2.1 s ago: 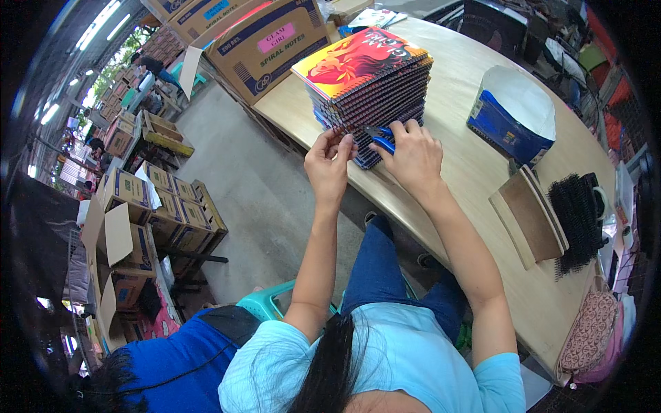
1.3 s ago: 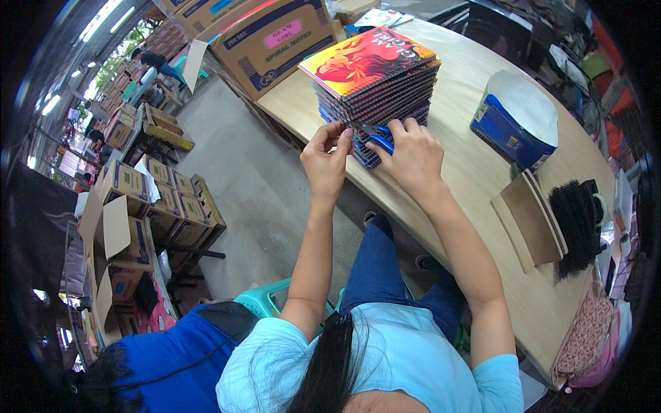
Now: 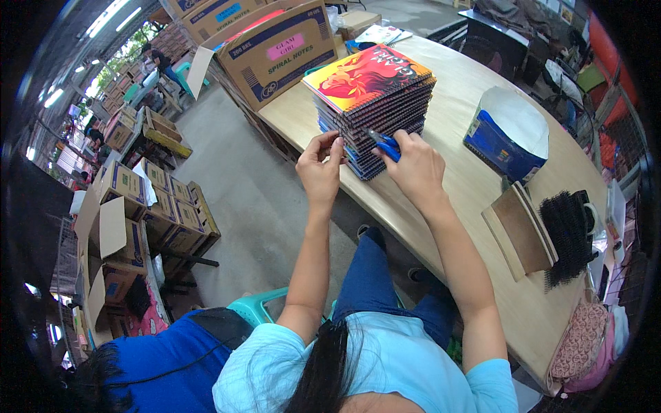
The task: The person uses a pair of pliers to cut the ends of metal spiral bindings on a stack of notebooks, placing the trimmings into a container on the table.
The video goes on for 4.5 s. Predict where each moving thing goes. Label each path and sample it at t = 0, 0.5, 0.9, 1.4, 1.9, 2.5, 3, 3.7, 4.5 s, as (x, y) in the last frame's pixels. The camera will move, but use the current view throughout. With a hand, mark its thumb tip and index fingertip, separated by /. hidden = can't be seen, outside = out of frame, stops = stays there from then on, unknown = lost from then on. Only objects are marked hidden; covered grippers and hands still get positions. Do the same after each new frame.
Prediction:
blue-handled pliers: (385, 144) (379, 141) (376, 135) (374, 131) (375, 128) (377, 127) (375, 125) (387, 121) (383, 123)
left hand: (340, 139)/(336, 132) (346, 131)/(342, 126) (347, 128)/(343, 124) (340, 127)/(336, 121) (339, 125)/(333, 116) (340, 124)/(335, 114) (341, 127)/(335, 117) (344, 126)/(337, 116) (338, 126)/(336, 118)
right hand: (376, 153)/(397, 145) (372, 152)/(391, 141) (371, 147)/(392, 135) (368, 143)/(391, 131) (368, 140)/(392, 128) (368, 140)/(393, 124) (370, 139)/(393, 122) (377, 136)/(399, 112) (376, 135)/(396, 122)

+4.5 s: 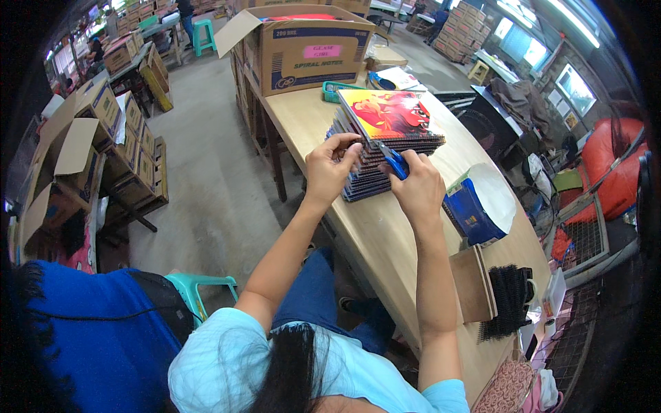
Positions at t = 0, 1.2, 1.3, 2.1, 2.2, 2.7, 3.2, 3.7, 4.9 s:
blue-handled pliers: (395, 160) (388, 177) (386, 176) (384, 178) (383, 176) (385, 180) (380, 182) (372, 191) (376, 180)
left hand: (358, 146)/(358, 138) (399, 145)/(412, 128) (399, 145)/(412, 129) (396, 151)/(412, 132) (394, 152)/(412, 131) (388, 149)/(412, 130) (387, 148)/(411, 129) (388, 149)/(411, 130) (380, 147)/(409, 121)
right hand: (385, 167)/(404, 163) (377, 188)/(395, 170) (375, 185)/(394, 168) (371, 180)/(386, 169) (370, 179)/(387, 168) (373, 180)/(384, 170) (374, 182)/(376, 175) (370, 184)/(369, 180) (368, 182)/(384, 171)

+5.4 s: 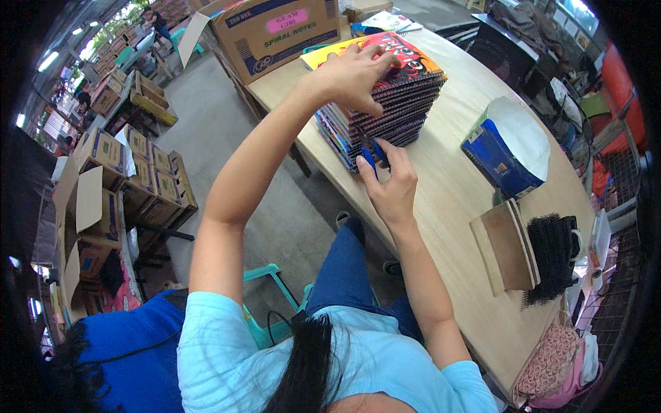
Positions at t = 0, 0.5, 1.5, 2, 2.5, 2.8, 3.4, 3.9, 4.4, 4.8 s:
blue-handled pliers: (371, 152) (372, 158) (370, 175) (364, 176) (370, 171) (372, 174) (371, 170) (370, 184) (368, 186) (362, 176)
right hand: (362, 157)/(378, 142) (359, 160)/(370, 148) (364, 164)/(370, 157) (362, 164)/(358, 162) (361, 171)/(369, 162) (361, 171)/(365, 166) (360, 175)/(373, 162) (366, 170)/(362, 168) (363, 174)/(366, 171) (354, 181)/(369, 167)

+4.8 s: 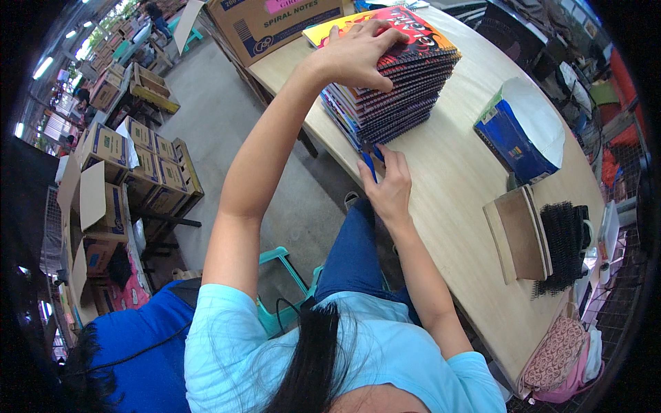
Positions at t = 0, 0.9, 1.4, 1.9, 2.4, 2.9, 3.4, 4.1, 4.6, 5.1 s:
blue-handled pliers: (372, 158) (377, 175) (375, 175) (383, 165) (380, 169) (384, 167) (388, 163) (379, 167) (379, 170) (376, 174)
right hand: (364, 163)/(379, 148) (370, 158)/(368, 159) (372, 156)/(365, 164) (373, 163)/(377, 164) (372, 167)/(385, 156) (378, 171)/(389, 159) (381, 165)/(388, 162) (379, 162)/(384, 164) (379, 169)/(391, 164) (378, 172)/(390, 160)

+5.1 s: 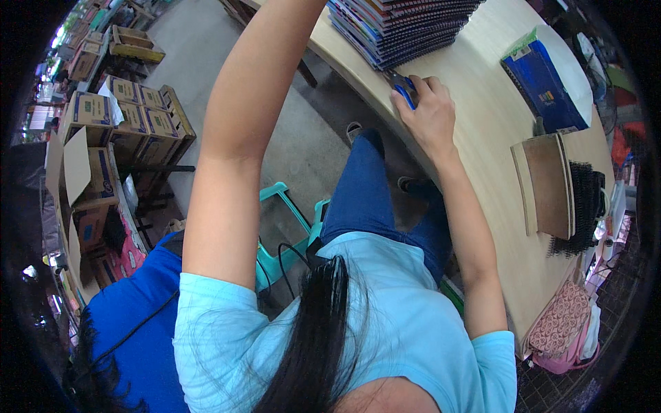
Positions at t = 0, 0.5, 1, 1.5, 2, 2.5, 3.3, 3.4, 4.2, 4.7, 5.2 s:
blue-handled pliers: (404, 89) (410, 84) (424, 86) (474, 105) (475, 114) stops
stack of spiral notebooks: (399, 21) (399, 21) (399, 21) (399, 21) outside (431, 11) outside outside outside outside outside
left hand: outside outside outside outside (334, 18)/(354, 27) (320, 13)/(335, 15) (355, 9)/(385, 13) (349, 9)/(383, 15) outside outside/(338, 1) outside
right hand: (397, 93)/(410, 81) (403, 88)/(415, 83) (402, 75)/(416, 83) (462, 106)/(479, 89) (462, 30)/(429, 22) (508, 47)/(484, 38) (464, 5)/(441, 4) (475, 10)/(454, 7) outside (479, 23)/(462, 24) (432, 27)/(453, 44)

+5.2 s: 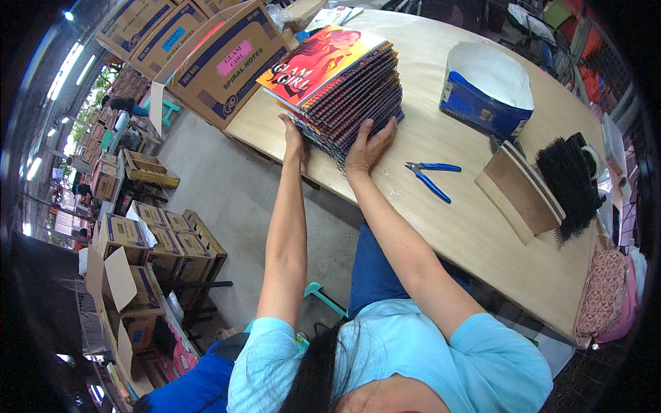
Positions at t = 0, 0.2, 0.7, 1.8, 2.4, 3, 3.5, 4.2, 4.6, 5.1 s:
blue-handled pliers: (429, 174) (429, 174) (431, 173) (379, 172) (377, 170) (374, 170) (375, 170) stops
stack of spiral notebooks: (338, 93) (340, 96) (349, 110) stops
left hand: (281, 111)/(308, 110) (284, 113)/(306, 111) (374, 165)/(344, 153) (355, 175)/(343, 166) (354, 173)/(344, 166) (354, 173)/(345, 168) (352, 173)/(344, 168) stops
right hand: (371, 120)/(398, 120) (377, 125)/(407, 113) (437, 180)/(444, 157) (379, 185)/(388, 164) (375, 182)/(386, 164) stops

